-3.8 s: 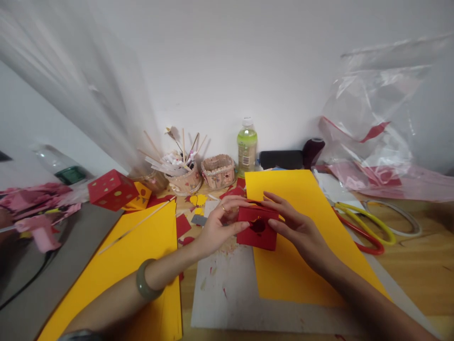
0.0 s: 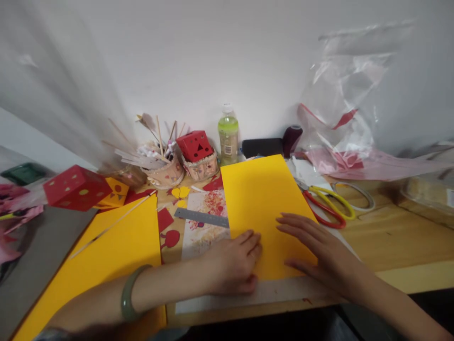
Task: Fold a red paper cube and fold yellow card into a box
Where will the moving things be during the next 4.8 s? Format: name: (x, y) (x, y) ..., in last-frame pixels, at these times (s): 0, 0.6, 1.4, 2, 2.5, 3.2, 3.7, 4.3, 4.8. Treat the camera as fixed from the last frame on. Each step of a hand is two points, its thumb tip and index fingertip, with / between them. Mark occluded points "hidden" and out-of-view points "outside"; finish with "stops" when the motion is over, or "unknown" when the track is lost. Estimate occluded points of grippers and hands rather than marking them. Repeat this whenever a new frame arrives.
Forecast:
yellow card sheet: (267, 213) (266, 215) (265, 214) (265, 218) (264, 215) (262, 215) (263, 212) (261, 213) (259, 210)
left hand: (259, 278)/(261, 245) (245, 287)/(255, 254) (246, 288)/(240, 271) (234, 266)/(234, 270) (232, 265)/(228, 270) (231, 263)/(229, 269) (233, 263)/(229, 268) (231, 261)/(229, 269) (232, 256)/(229, 263)
right hand: (289, 250)/(280, 226) (293, 276)/(277, 262) (263, 283)/(256, 279) (260, 285)/(247, 277) (256, 278)/(246, 272) (260, 285)/(244, 282) (252, 280)/(243, 277) (245, 269)/(242, 270) (239, 261)/(240, 264)

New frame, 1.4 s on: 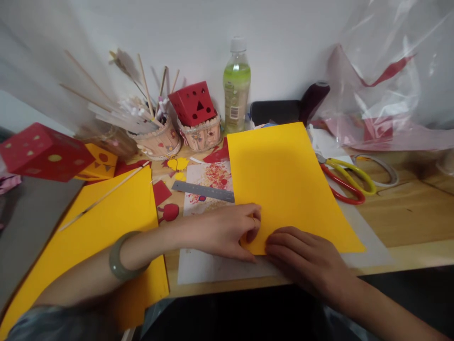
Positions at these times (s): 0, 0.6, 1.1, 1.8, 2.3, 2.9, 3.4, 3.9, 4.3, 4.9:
left hand: (255, 262)/(248, 246) (241, 240)/(242, 245) (238, 239)/(235, 245) (238, 237)/(236, 243) (239, 237)/(236, 243) (237, 235)/(236, 244) (239, 230)/(236, 238) (239, 222)/(238, 229) (241, 222)/(240, 222) (237, 222)/(237, 224)
right hand: (274, 258)/(266, 253) (273, 262)/(256, 251) (267, 253)/(254, 246) (271, 260)/(252, 256) (261, 254)/(250, 251) (253, 244)/(249, 244) (247, 236)/(247, 239) (248, 234)/(249, 240) (248, 236)/(250, 238) (251, 236)/(250, 242)

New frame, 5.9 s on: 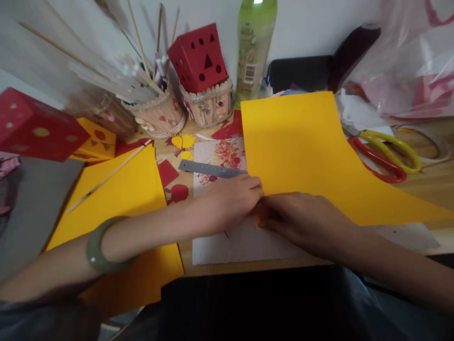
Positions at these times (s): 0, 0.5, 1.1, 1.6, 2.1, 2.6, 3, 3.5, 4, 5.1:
yellow card sheet: (300, 159) (306, 159) (307, 160) (305, 160) (307, 160) (308, 159) (311, 160) (311, 159) (309, 159) (304, 161)
left hand: (255, 206)/(253, 207) (247, 240)/(251, 228) (255, 236)/(265, 225) (252, 237)/(266, 227) (259, 236)/(258, 229) (283, 234)/(262, 228) (281, 236)/(267, 231) (303, 227)/(318, 230) (298, 226)/(317, 227) (339, 230)/(330, 229)
right hand: (265, 217)/(267, 220) (272, 220)/(273, 225) (289, 224)/(291, 229) (289, 224)/(297, 225) (285, 219)/(299, 222) (288, 215)/(300, 221) (319, 224)/(325, 228) (324, 223)/(329, 230) (339, 222)/(342, 227) (385, 228)/(367, 229)

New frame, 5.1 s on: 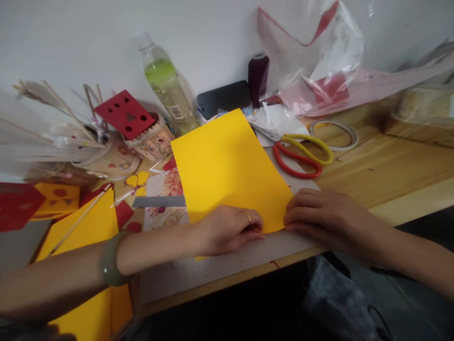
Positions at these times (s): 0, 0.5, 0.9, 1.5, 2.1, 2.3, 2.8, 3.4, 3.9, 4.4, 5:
yellow card sheet: (227, 176) (223, 175) (224, 175) (224, 175) (222, 174) (223, 173) (217, 175) (227, 167) (286, 94) (243, 156) (243, 156)
metal ruler: (160, 201) (160, 201) (160, 201) (160, 201) (160, 201) (160, 201) (160, 201) (160, 201) (160, 201) (167, 206) (273, 163)
left hand: (263, 234)/(259, 234) (265, 229)/(258, 229) (254, 230)/(278, 225) (251, 228)/(280, 225) (252, 230)/(279, 225) (253, 231)/(280, 225) (251, 223)/(274, 218) (264, 210)/(279, 202) (190, 207)/(201, 201) (147, 207)/(145, 207) (207, 148)/(209, 150)
right hand: (290, 225)/(285, 227) (282, 214)/(289, 217) (292, 205)/(295, 212) (294, 205)/(298, 214) (289, 248)/(279, 223) (296, 244)/(287, 223) (344, 218)/(330, 196) (246, 137)/(245, 138) (324, 38)/(317, 38) (275, 97)/(287, 75) (290, 179)/(284, 167)

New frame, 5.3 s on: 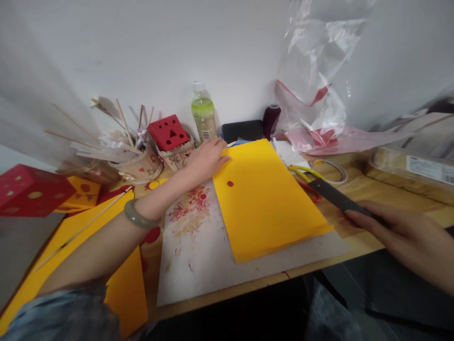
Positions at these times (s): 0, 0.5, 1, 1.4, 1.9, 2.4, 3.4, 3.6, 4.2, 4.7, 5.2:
yellow card sheet: (262, 197) (248, 192) (226, 196) (224, 196) (225, 197) (225, 197) (222, 197) (223, 197) (227, 195) (225, 197) hidden
metal ruler: (340, 200) (300, 228) (266, 207) (296, 205) (274, 251) (280, 239) (300, 205) (301, 202) (319, 197) (300, 201) (274, 230)
left hand: (227, 157)/(226, 148) (206, 152)/(206, 149) (246, 256)/(248, 253) (240, 262)/(251, 254) (244, 257)/(239, 257) (246, 256)/(241, 258) (245, 257)/(241, 258) (246, 258)/(241, 260) (248, 250)/(259, 240) (266, 202)/(275, 188) unknown
right hand: (348, 212)/(340, 216) (307, 236)/(295, 231) (278, 213)/(274, 218) (298, 216)/(286, 198) (305, 271)/(261, 242) (307, 254)/(268, 228) (310, 217)/(295, 197) (309, 215)/(295, 196) (329, 207)/(320, 194) (309, 210)/(295, 200) (288, 248)/(275, 228)

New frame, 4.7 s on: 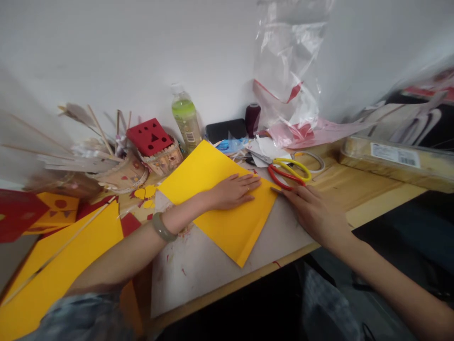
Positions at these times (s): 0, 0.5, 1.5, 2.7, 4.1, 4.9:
yellow card sheet: (216, 197) hidden hidden (210, 199) (205, 203) (206, 205)
metal ruler: (285, 192) (264, 222) (257, 250) (247, 239) (278, 173) (278, 173)
right hand: (293, 200)/(281, 192) (277, 238)/(264, 221) (283, 267)/(257, 252) (261, 249)/(234, 234) (275, 219)/(253, 207) (272, 220)/(251, 213)

